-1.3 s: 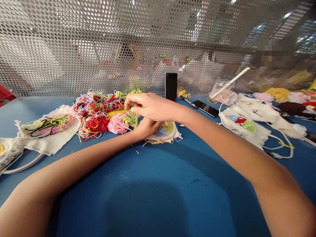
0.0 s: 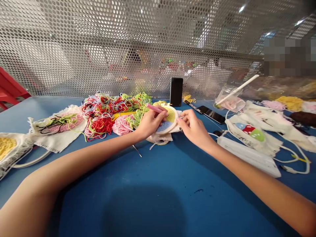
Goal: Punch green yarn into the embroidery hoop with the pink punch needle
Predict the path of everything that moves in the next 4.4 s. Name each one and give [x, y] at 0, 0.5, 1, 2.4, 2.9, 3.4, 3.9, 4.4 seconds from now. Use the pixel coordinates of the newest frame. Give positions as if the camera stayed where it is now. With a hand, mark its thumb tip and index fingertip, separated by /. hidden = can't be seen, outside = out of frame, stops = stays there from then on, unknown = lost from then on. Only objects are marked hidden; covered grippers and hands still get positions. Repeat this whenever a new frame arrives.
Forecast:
embroidery hoop with fabric: [164, 120] [177, 118] [221, 83] [235, 113] [195, 136] [185, 143] [172, 144] [164, 147]
pink punch needle: [155, 109] [160, 106] [193, 76] [215, 98] [184, 116] [175, 140] [160, 129] [146, 125]
left hand: [167, 112]/[168, 116] [166, 118]/[170, 114] [133, 103]/[131, 88] [140, 119]/[145, 120] [189, 150]/[178, 160] [172, 128]/[173, 121] [169, 132]/[170, 134] [155, 129]/[155, 135]
right hand: [176, 119]/[179, 116] [188, 102]/[182, 99] [247, 47]/[232, 47] [246, 90]/[245, 89] [200, 115]/[196, 116] [185, 117]/[180, 118] [172, 116]/[173, 119] [165, 120]/[165, 119]

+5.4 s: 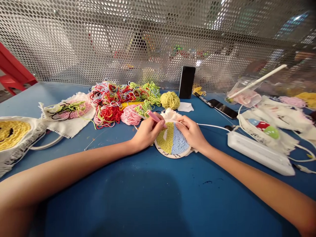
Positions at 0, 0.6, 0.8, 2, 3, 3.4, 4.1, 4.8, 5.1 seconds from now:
embroidery hoop with fabric: [173, 138] [173, 138] [173, 138] [173, 139] [175, 139] [176, 139] [177, 139] [205, 110] [218, 101]
pink punch needle: [156, 118] [153, 118] [151, 117] [149, 116] [152, 117] [151, 117] [161, 126] [185, 115] [200, 103]
left hand: [164, 121]/[164, 125] [159, 118]/[158, 121] [158, 117]/[157, 120] [155, 115]/[155, 120] [163, 118]/[163, 124] [160, 119]/[160, 122] [170, 131]/[170, 133] [166, 119]/[176, 107] [164, 125]/[169, 121]
right hand: [176, 123]/[176, 126] [177, 123]/[176, 126] [177, 123]/[177, 126] [178, 123]/[177, 126] [179, 122]/[182, 126] [179, 123]/[181, 126] [181, 120]/[184, 125] [226, 90]/[220, 90] [241, 82]/[238, 83]

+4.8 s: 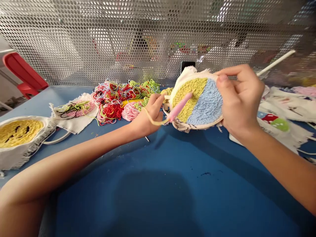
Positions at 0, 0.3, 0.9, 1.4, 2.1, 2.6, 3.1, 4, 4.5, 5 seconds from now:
embroidery hoop with fabric: [198, 101] [212, 92] [220, 106] [250, 106] [272, 87] [286, 87] [263, 101] [245, 108] [243, 109] [221, 118]
pink punch needle: [180, 107] [195, 95] [205, 74] [270, 81] outside outside outside [264, 93] [273, 102] [236, 105]
yellow-green yarn ball: [167, 93] [167, 93] [167, 93] [167, 93] [167, 93] [167, 93] [167, 93] [159, 107] stops
pale pink ring band: hidden hidden hidden [171, 115] [172, 113] [176, 116] [181, 116] [123, 131] stops
left hand: [162, 113]/[171, 101] [161, 118]/[166, 115] [132, 49]/[146, 47] [169, 127]/[170, 124] [206, 74]/[201, 84] [169, 114]/[162, 118] [186, 121]/[185, 123] [134, 21]/[139, 39] [182, 13]/[180, 22] [172, 91]/[171, 90]
right hand: [217, 79]/[212, 79] [234, 70]/[231, 71] [229, 87]/[227, 87] [259, 90]/[250, 89] [287, 81]/[279, 78] [294, 80]/[285, 78] [264, 90]/[258, 84] [248, 96]/[243, 93] [243, 98]/[238, 96] unknown

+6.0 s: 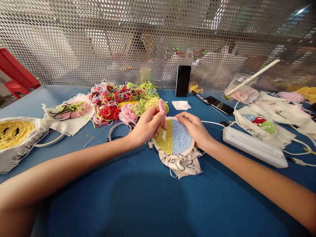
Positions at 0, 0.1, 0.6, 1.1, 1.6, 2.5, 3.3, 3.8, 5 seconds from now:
pink punch needle: [162, 114] [160, 117] [153, 121] [146, 117] [145, 117] [153, 128] [160, 132] [148, 120] [148, 122]
left hand: [166, 112]/[164, 117] [166, 120]/[162, 122] [159, 122]/[159, 126] [151, 117]/[152, 120] [150, 117]/[151, 120] [162, 133]/[165, 135] [167, 137]/[167, 137] [158, 126]/[160, 129] [159, 128]/[162, 131]
right hand: [178, 116]/[176, 120] [177, 116]/[174, 121] [176, 129]/[171, 127] [179, 128]/[171, 123] [179, 128]/[172, 122] [184, 129]/[176, 121] [185, 129]/[176, 121] [185, 128]/[176, 122] [187, 127]/[178, 121]

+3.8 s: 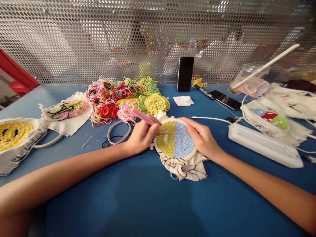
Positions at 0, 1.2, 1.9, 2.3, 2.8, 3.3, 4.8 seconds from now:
pink punch needle: [146, 118] [146, 120] [151, 128] [157, 130] [146, 123] [160, 135] [156, 140]
left hand: [158, 125]/[160, 128] [158, 127]/[162, 130] [164, 135]/[166, 136] [167, 138]/[169, 139] [159, 130]/[163, 133] [168, 141]/[171, 141] [168, 145]/[172, 145]
right hand: [187, 126]/[178, 120] [189, 125]/[180, 119] [190, 126]/[180, 118] [190, 126]/[179, 118] [190, 124]/[181, 117] [191, 125]/[182, 117] [196, 127]/[186, 116]

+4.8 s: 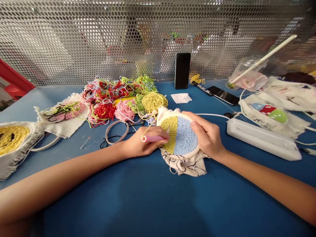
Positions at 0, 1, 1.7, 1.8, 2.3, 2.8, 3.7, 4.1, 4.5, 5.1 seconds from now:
embroidery hoop with fabric: [178, 135] [177, 136] [176, 136] [177, 136] [176, 136] [177, 137] [177, 125] [174, 139] [170, 136] [165, 129]
pink punch needle: [154, 139] [147, 128] [145, 128] [145, 127] [145, 127] [151, 133] [156, 135] [162, 132] [160, 128] [158, 120]
left hand: [166, 143]/[170, 143] [162, 135]/[164, 135] [160, 135]/[161, 134] [159, 135]/[161, 135] [158, 134]/[160, 134] [164, 141]/[167, 142] [166, 138]/[170, 134] [174, 143]/[179, 129] [170, 134]/[174, 121] [168, 128]/[168, 127]
right hand: [194, 124]/[184, 113] [190, 123]/[182, 115] [189, 123]/[180, 116] [189, 123]/[180, 116] [189, 122]/[179, 116] [191, 123]/[182, 115] [194, 115]/[187, 105] [171, 113]/[157, 110] [185, 132]/[186, 133] [181, 123]/[176, 114]

